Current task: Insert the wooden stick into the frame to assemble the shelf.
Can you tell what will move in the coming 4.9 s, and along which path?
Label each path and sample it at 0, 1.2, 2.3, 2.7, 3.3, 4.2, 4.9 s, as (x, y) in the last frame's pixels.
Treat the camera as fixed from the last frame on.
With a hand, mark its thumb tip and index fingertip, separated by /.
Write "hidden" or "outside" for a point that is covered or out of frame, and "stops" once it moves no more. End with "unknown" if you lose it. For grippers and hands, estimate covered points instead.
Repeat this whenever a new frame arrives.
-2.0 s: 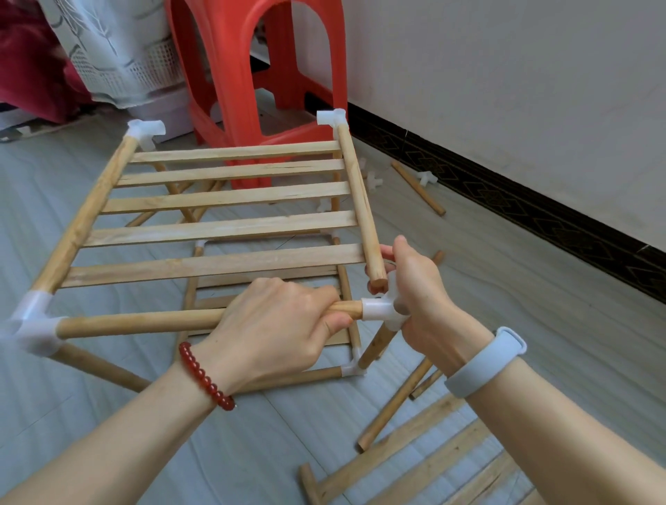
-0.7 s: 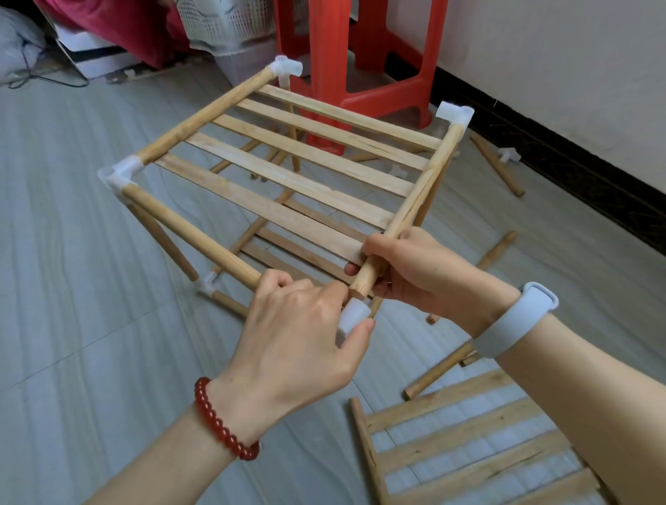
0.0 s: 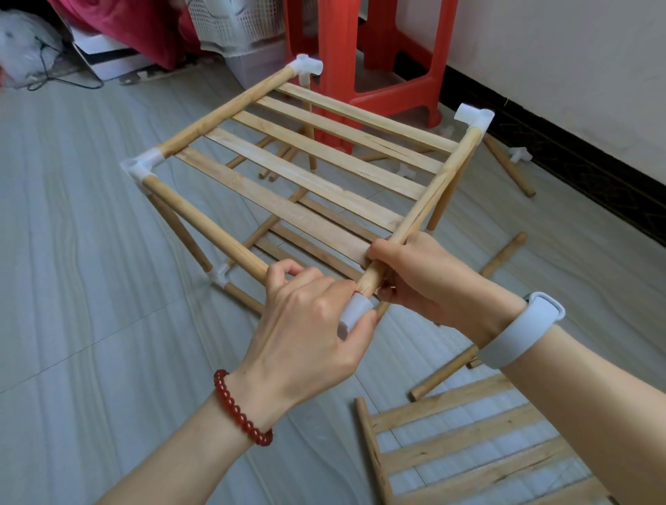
slatted wooden shelf frame with white connectors: (307, 187) (240, 118) (305, 140) (280, 104) (292, 109) (287, 109) (312, 127)
left hand: (370, 304)/(351, 315) (203, 58)/(208, 91) (366, 203)/(352, 207) (368, 202)/(346, 208) (362, 222)/(346, 211) (333, 215)/(309, 195) (319, 172)/(307, 170)
right hand: (359, 254)/(368, 260) (139, 7)/(173, 24) (437, 117)/(422, 125) (416, 141)/(414, 176) (424, 143)/(423, 186) (412, 138)/(406, 172) (433, 145)/(453, 118)

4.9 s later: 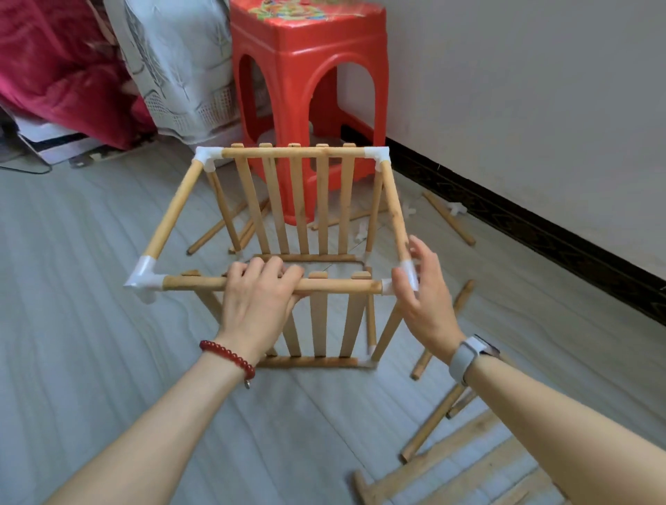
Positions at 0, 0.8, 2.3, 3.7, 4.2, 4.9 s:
slatted wooden shelf frame with white connectors: (291, 250) (328, 260) (363, 255) (342, 291) (344, 283) (351, 300)
round wooden stick: (456, 306) (456, 306) (406, 282) (399, 336) (388, 344) (359, 347)
left hand: (301, 286)/(289, 281) (338, 289)/(353, 247) (323, 110)/(310, 105) (222, 333)/(233, 309) (228, 330)/(238, 317) (282, 318)/(270, 283)
right hand: (394, 265)/(404, 231) (441, 410)/(432, 390) (377, 196)/(367, 183) (277, 356)/(272, 348) (322, 364)/(333, 340) (428, 299)/(421, 282)

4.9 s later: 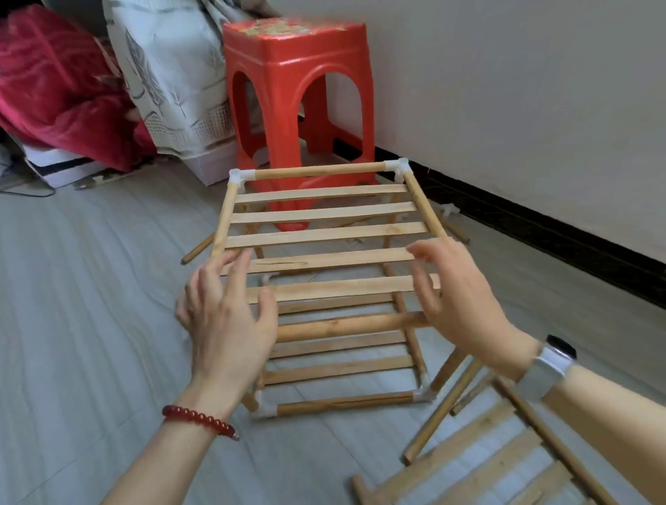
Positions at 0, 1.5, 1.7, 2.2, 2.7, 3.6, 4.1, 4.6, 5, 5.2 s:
slatted wooden shelf frame with white connectors: (333, 266) (350, 249) (344, 239) (338, 254) (325, 255) (316, 250) (318, 251) (327, 229) (312, 226) (314, 221)
round wooden stick: (349, 326) (396, 313) (371, 290) (367, 308) (361, 319) (344, 330) (328, 336) (318, 298) (296, 305) (294, 299)
left hand: (263, 285)/(251, 252) (475, 229)/(447, 249) (449, 215)/(429, 234) (448, 215)/(448, 217) (468, 289)/(449, 301) (458, 311)/(441, 313) (464, 312)/(443, 316) (450, 307)/(413, 311) (459, 317)/(416, 303) (432, 307)/(402, 312)
right hand: (411, 261)/(405, 248) (464, 263)/(474, 292) (490, 289)/(489, 324) (477, 256)/(468, 276) (468, 254)/(474, 278) (471, 270)/(456, 280) (466, 267)/(450, 278) (444, 260)/(427, 276) (395, 258)/(401, 272) (395, 254)/(407, 269)

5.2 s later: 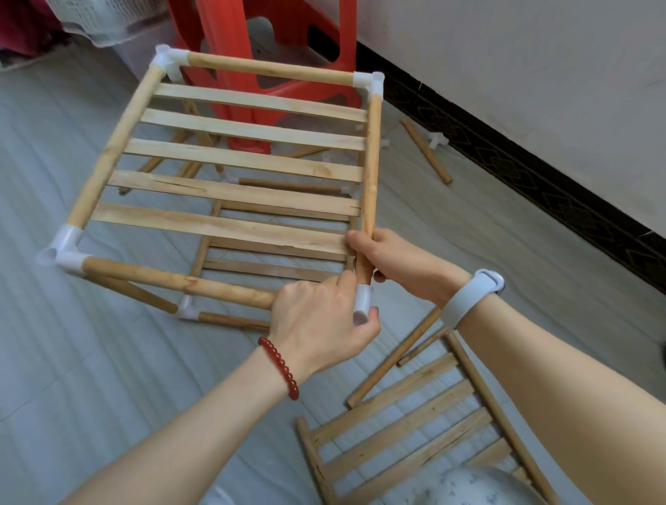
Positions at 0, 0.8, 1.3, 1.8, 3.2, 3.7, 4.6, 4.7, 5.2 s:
slatted wooden shelf frame with white connectors: (239, 187) (219, 161) (224, 170) (201, 176) (217, 194) (223, 185) (334, 190) (335, 196) (352, 221)
round wooden stick: (213, 289) (153, 241) (93, 290) (144, 263) (8, 251) (36, 241) (337, 265) (334, 266) (332, 266)
left hand: (374, 305)/(342, 303) (323, 210)/(297, 217) (138, 0)/(200, 95) (325, 208)/(297, 195) (59, 279)/(72, 289) (82, 267)/(99, 261) (232, 214)/(203, 180) (233, 228)/(207, 192) outside
right hand: (345, 228)/(356, 249) (327, 209)/(299, 230) (213, 56)/(244, 119) (321, 155)/(297, 189) (149, 327)/(160, 297) (172, 309)/(178, 290) (414, 195)/(403, 211) (401, 213)/(389, 211) outside/(79, 136)

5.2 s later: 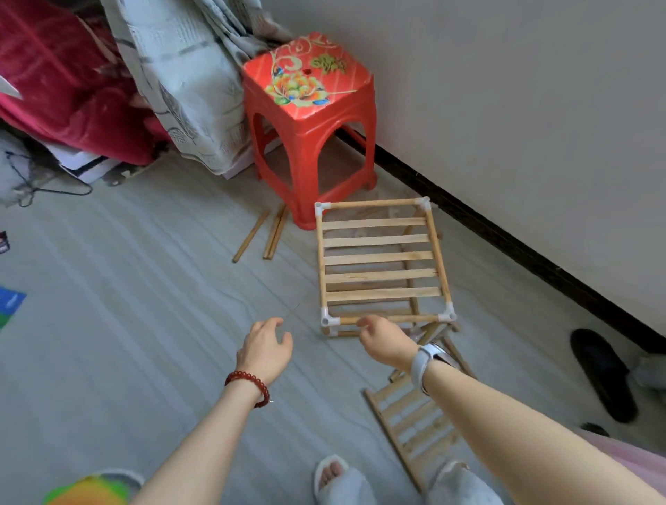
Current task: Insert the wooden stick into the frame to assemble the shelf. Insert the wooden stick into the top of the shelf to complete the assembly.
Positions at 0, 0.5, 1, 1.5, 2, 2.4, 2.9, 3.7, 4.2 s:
round wooden stick: (251, 235) (251, 235) (251, 235) (251, 239) (261, 223) (292, 186) (315, 147) (319, 165) (324, 177)
round wooden stick: (273, 232) (273, 232) (273, 232) (273, 232) (283, 240) (305, 221) (354, 225) (366, 232) (373, 236)
round wooden stick: (279, 233) (279, 233) (279, 233) (279, 233) (287, 239) (310, 222) (357, 236) (368, 244) (373, 248)
left hand: (284, 331)/(279, 319) (219, 281)/(219, 277) (221, 228)/(220, 227) (249, 234)/(247, 227) (259, 224)/(260, 223) (293, 188)/(286, 190) (319, 150)/(315, 154) (323, 168)/(319, 172) (326, 180)/(319, 184)
right hand: (362, 327)/(355, 322) (313, 282)/(305, 285) (278, 242)/(277, 244) (267, 231)/(280, 230) (280, 240)/(287, 240) (299, 217)/(301, 221) (348, 225)/(347, 223) (358, 231)/(361, 228) (369, 231)/(371, 230)

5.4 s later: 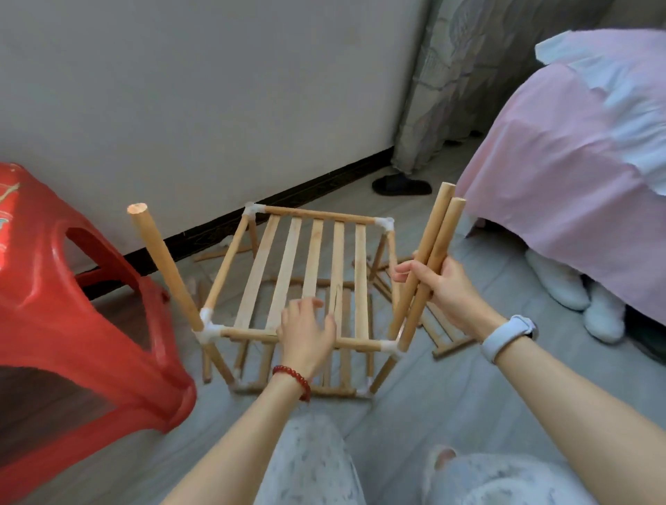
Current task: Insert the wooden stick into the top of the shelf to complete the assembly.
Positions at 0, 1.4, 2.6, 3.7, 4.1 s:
slatted wooden shelf frame with white connectors: (307, 292) (295, 287) (293, 285) (337, 285) (331, 280)
round wooden stick: (394, 281) (394, 277) hidden (400, 250) (393, 243)
round wooden stick: (169, 269) (181, 288) (191, 298) (298, 288) (307, 279)
round wooden stick: (419, 260) (465, 278) (434, 287) (480, 231) (471, 224)
round wooden stick: (431, 275) (475, 293) (448, 302) (390, 348) (382, 341)
left hand: (328, 310)/(320, 299) (374, 325)/(372, 294) (374, 326)/(373, 297) (333, 421)/(325, 431) (318, 353)/(303, 338)
right hand: (407, 261)/(406, 258) (456, 281)/(449, 276) (425, 306)/(421, 300) (378, 352)/(364, 330) (376, 343)/(359, 326)

